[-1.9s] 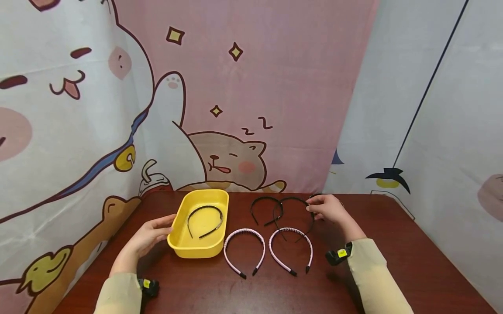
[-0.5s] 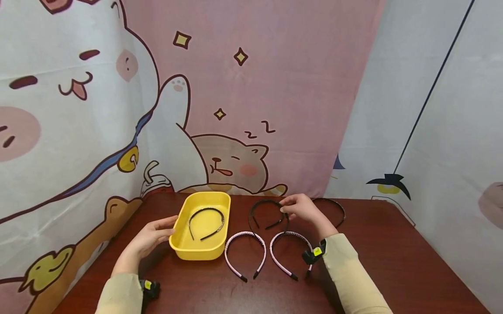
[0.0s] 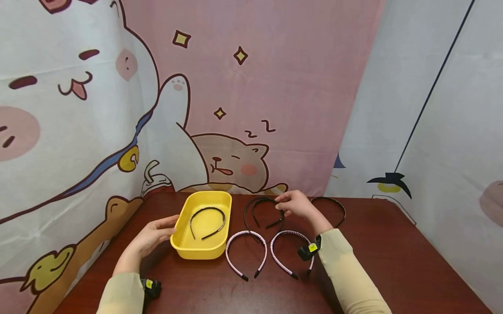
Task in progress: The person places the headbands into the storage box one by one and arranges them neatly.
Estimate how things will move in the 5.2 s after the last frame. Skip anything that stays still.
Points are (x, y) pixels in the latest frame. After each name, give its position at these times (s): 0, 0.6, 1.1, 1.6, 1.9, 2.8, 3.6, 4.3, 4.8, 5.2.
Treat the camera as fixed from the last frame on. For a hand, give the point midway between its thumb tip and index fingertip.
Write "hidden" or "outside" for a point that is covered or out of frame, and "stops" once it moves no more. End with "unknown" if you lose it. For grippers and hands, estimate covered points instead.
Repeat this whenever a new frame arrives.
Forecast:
black headband: (263, 218) (258, 218) (250, 216) (243, 214) (236, 210) (221, 204) (211, 204) (206, 208) (205, 210) (206, 212)
right hand: (282, 206) (276, 204) (268, 203) (259, 200) (254, 198) (238, 191) (230, 192) (225, 197) (224, 200) (224, 201)

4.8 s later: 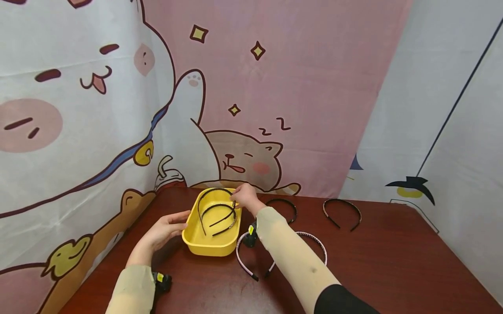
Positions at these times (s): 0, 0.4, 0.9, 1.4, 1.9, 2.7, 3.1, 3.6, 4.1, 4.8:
black headband: (216, 208) (217, 209) (220, 218) stops
pink headband with black tips: (307, 254) (307, 254) (307, 254) (307, 254) (307, 254) (307, 254) (307, 254) (307, 254) (307, 254) (322, 252)
right hand: (236, 198) (236, 199) (236, 200) (235, 201) (240, 194) (285, 205) (310, 215) (322, 227) (322, 235) (320, 238)

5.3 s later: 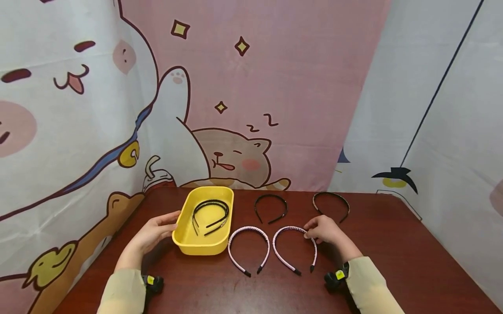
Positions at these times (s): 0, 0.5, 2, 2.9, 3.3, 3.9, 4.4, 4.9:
pink headband with black tips: (295, 249) (297, 252) (301, 245) (299, 244) (300, 236) (298, 227) (298, 222) (293, 221)
right hand: (310, 234) (311, 234) (313, 231) (313, 228) (315, 222) (317, 216) (316, 211) (312, 205)

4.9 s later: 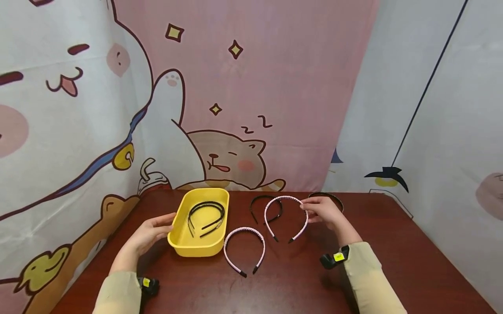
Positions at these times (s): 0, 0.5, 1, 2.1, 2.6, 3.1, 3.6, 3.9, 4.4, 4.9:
pink headband with black tips: (286, 218) (283, 214) (281, 208) (261, 207) (253, 206) (247, 199) (238, 195) (233, 194) (222, 199) (217, 199)
right hand: (307, 205) (303, 201) (301, 196) (281, 193) (273, 193) (266, 187) (258, 184) (253, 182) (242, 186) (237, 187)

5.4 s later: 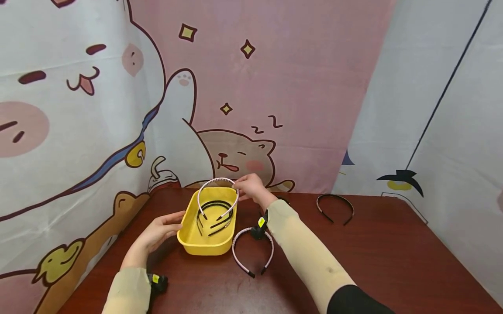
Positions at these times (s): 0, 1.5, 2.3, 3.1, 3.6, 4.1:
pink headband with black tips: (218, 199) (219, 209) (210, 206) (216, 217) stops
right hand: (238, 187) (222, 189) (223, 187) (222, 186) (238, 186) (268, 206)

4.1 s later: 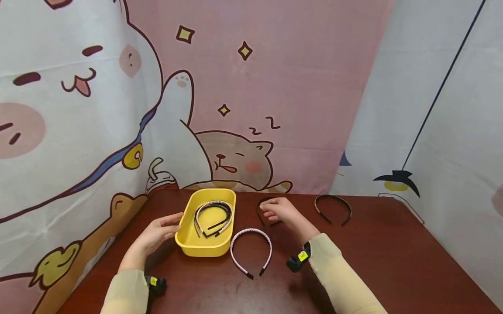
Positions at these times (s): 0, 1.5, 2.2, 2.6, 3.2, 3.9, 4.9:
pink headband with black tips: (251, 252) (254, 249) (259, 251) (260, 251) (265, 239) (269, 233) (267, 231)
right hand: (266, 207) (271, 239) (276, 240) (278, 240) (284, 229) (288, 223) (288, 221)

